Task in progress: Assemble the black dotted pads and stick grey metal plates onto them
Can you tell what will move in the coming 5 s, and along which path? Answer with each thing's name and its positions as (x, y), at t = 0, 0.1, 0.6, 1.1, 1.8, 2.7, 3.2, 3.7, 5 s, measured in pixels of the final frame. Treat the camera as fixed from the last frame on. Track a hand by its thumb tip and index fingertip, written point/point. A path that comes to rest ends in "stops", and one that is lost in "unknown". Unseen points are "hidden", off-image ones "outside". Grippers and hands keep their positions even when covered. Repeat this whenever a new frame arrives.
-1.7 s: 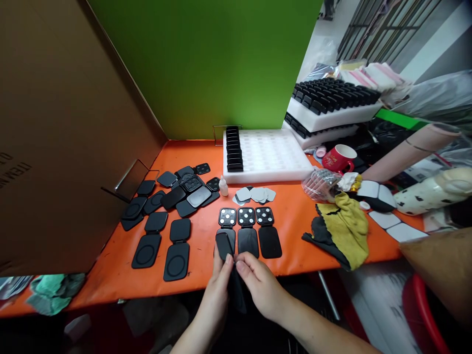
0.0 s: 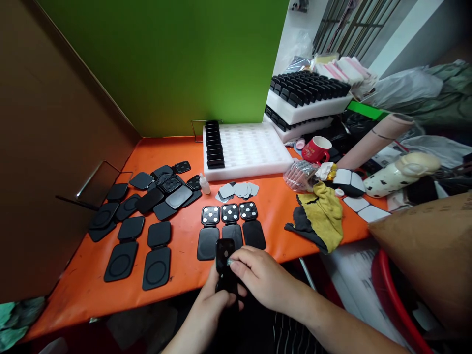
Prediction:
black hinged dotted pad: (226, 270) (226, 268) (229, 268) (234, 275) (222, 270) (218, 277) (226, 279) (232, 286) (237, 291)
silver stack of small magnets: (231, 262) (229, 267) (234, 276) (236, 258) (230, 261) (226, 270) hidden hidden (257, 286)
left hand: (232, 296)/(235, 263) (231, 289)/(227, 251) (235, 288)/(239, 261) (231, 298)/(231, 257) (227, 278)/(230, 257) (217, 285)/(225, 260) (217, 293)/(229, 266) (221, 299)/(237, 270) (234, 303)/(244, 280)
right hand: (233, 263)/(228, 272) (230, 268)/(230, 277) (227, 281)/(233, 287) (238, 261)/(238, 272) (233, 259)/(231, 271) (229, 264)/(232, 286) (232, 267)/(237, 286) (236, 267)/(240, 278) (247, 270)/(252, 287)

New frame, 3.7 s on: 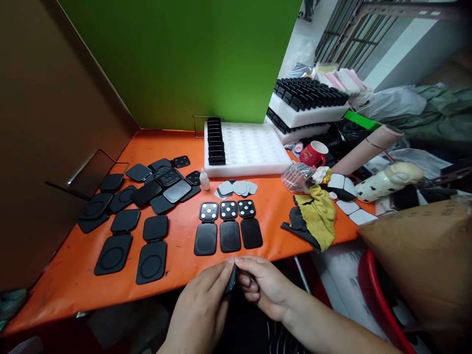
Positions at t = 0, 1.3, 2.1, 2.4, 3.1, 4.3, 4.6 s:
black hinged dotted pad: (231, 280) (239, 283) (271, 222) stops
silver stack of small magnets: hidden (256, 280) (282, 220) (279, 221) (284, 224) (276, 227) (276, 227)
left hand: (219, 293)/(236, 265) (233, 296)/(244, 274) (248, 248)/(252, 236) (249, 244)/(255, 232) (247, 281)/(248, 283) (247, 257)/(253, 250) (246, 269)/(251, 264)
right hand: (236, 261)/(239, 272) (246, 265)/(251, 281) (275, 219)/(281, 228) (272, 220)/(276, 220) (276, 221)/(276, 222) (273, 225)/(271, 223) (272, 225)/(271, 222)

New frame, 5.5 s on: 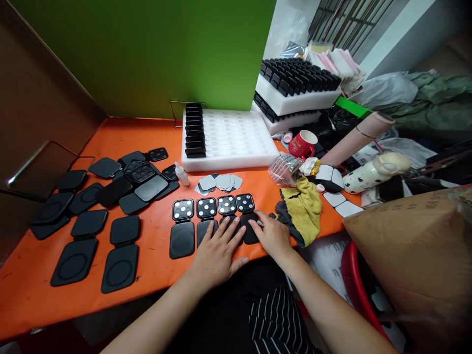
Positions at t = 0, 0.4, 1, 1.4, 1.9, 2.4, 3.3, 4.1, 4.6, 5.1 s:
black hinged dotted pad: (122, 256) (121, 250) (113, 277) (183, 268) (192, 262) (188, 264) (202, 267) (208, 272) (197, 262) (208, 266)
silver stack of small magnets: (260, 223) (271, 213) (222, 244) (198, 249) (196, 258) (199, 259) (219, 254) (225, 248) (221, 251) (213, 263)
left hand: (246, 259)/(248, 228) (143, 256)/(126, 239) (95, 278)/(123, 253) (181, 298)/(188, 253) (196, 283)/(188, 251) (197, 281)/(189, 252) (209, 284)/(207, 259) (212, 290)/(213, 257) (194, 265)/(199, 246) (207, 285)/(208, 253)
right hand: (253, 221)/(254, 212) (273, 214)/(268, 211) (225, 248)/(216, 246) (198, 254)/(197, 257) (185, 276)/(197, 265) (199, 261)/(193, 269) (209, 261)/(202, 256) (204, 272)/(225, 244) (224, 252)/(217, 255) (209, 272)/(214, 275)

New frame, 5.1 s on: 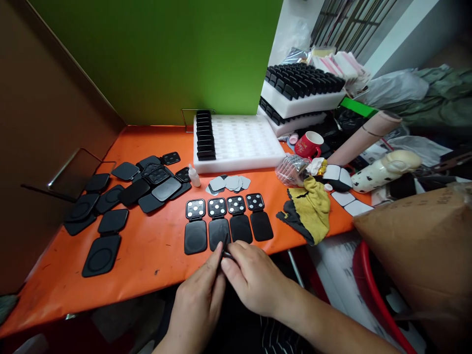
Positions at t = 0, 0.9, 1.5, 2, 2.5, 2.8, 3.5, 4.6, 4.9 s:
black hinged dotted pad: (222, 259) (217, 260) (226, 276) (218, 257) (225, 259) (229, 256) (220, 265) (264, 238) (276, 225)
silver stack of small magnets: (227, 255) (225, 253) (223, 253) (222, 254) (231, 262) (236, 266) (230, 271) (281, 228) (289, 222)
left hand: (222, 276)/(223, 246) (215, 273)/(219, 248) (216, 291)/(228, 262) (217, 268)/(220, 242) (226, 275)/(228, 243) (231, 277)/(233, 249) (220, 273)/(226, 262) (262, 224)/(266, 224) (269, 215)/(269, 206)
right hand: (225, 262)/(229, 266) (227, 249)/(230, 267) (229, 253)/(234, 267) (224, 256)/(225, 268) (225, 262)/(227, 270) (225, 264)/(235, 278) (230, 257)/(229, 275) unknown

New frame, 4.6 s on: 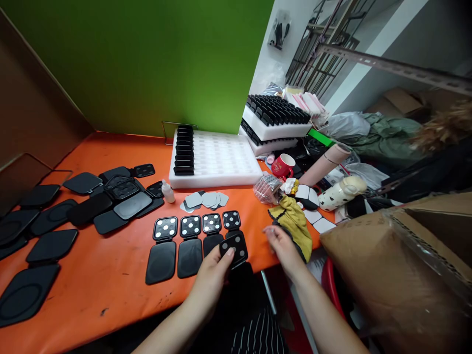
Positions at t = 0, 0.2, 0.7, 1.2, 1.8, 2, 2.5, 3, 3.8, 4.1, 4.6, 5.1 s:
black hinged dotted pad: (237, 262) (250, 246) (252, 233) stops
black hinged dotted pad: (37, 275) (37, 275) (37, 275) (37, 275) (37, 284) (114, 304) (177, 284) (177, 279) (170, 276) (175, 277) (172, 278) (176, 284)
silver stack of small magnets: (255, 250) (263, 243) (258, 224) (267, 225) (236, 237) (193, 262) (182, 273) (187, 273) (180, 270) (184, 271) (180, 270) (178, 271)
left hand: (235, 246)/(241, 245) (243, 237)/(245, 226) (255, 283)/(256, 253) (191, 265)/(199, 247) (43, 276)/(37, 264) (92, 295)/(127, 279) (184, 297)/(181, 260) (185, 294)/(187, 265) (181, 293)/(187, 283) (181, 292)/(188, 274) (178, 294)/(182, 271) (178, 298)/(173, 261)

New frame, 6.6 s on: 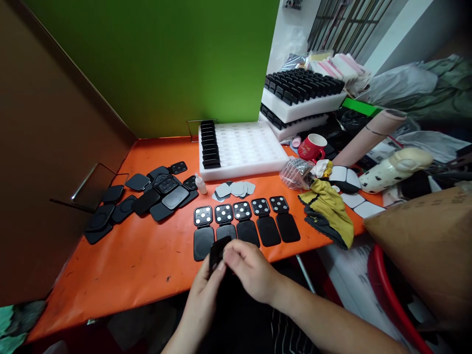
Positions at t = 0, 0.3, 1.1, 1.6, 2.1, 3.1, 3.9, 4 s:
black hinged dotted pad: (219, 258) (217, 262) (217, 266) (226, 265) (228, 264) (222, 291) (183, 240) (183, 240)
silver stack of small magnets: (226, 260) (228, 249) (238, 265) (239, 268) (239, 270) hidden (235, 271) hidden
left hand: (223, 262)/(228, 252) (221, 266)/(221, 245) (222, 264)/(223, 250) (227, 277)/(228, 251) (232, 274)/(235, 256) (218, 308)/(229, 283) (183, 218)/(175, 207) (184, 219)/(176, 209)
right hand: (226, 253)/(225, 263) (231, 245)/(232, 265) (237, 251)/(231, 272) (228, 265)/(230, 274) (226, 266)/(230, 279) (228, 263)/(231, 281) (237, 260)/(230, 279) (238, 276)/(234, 289)

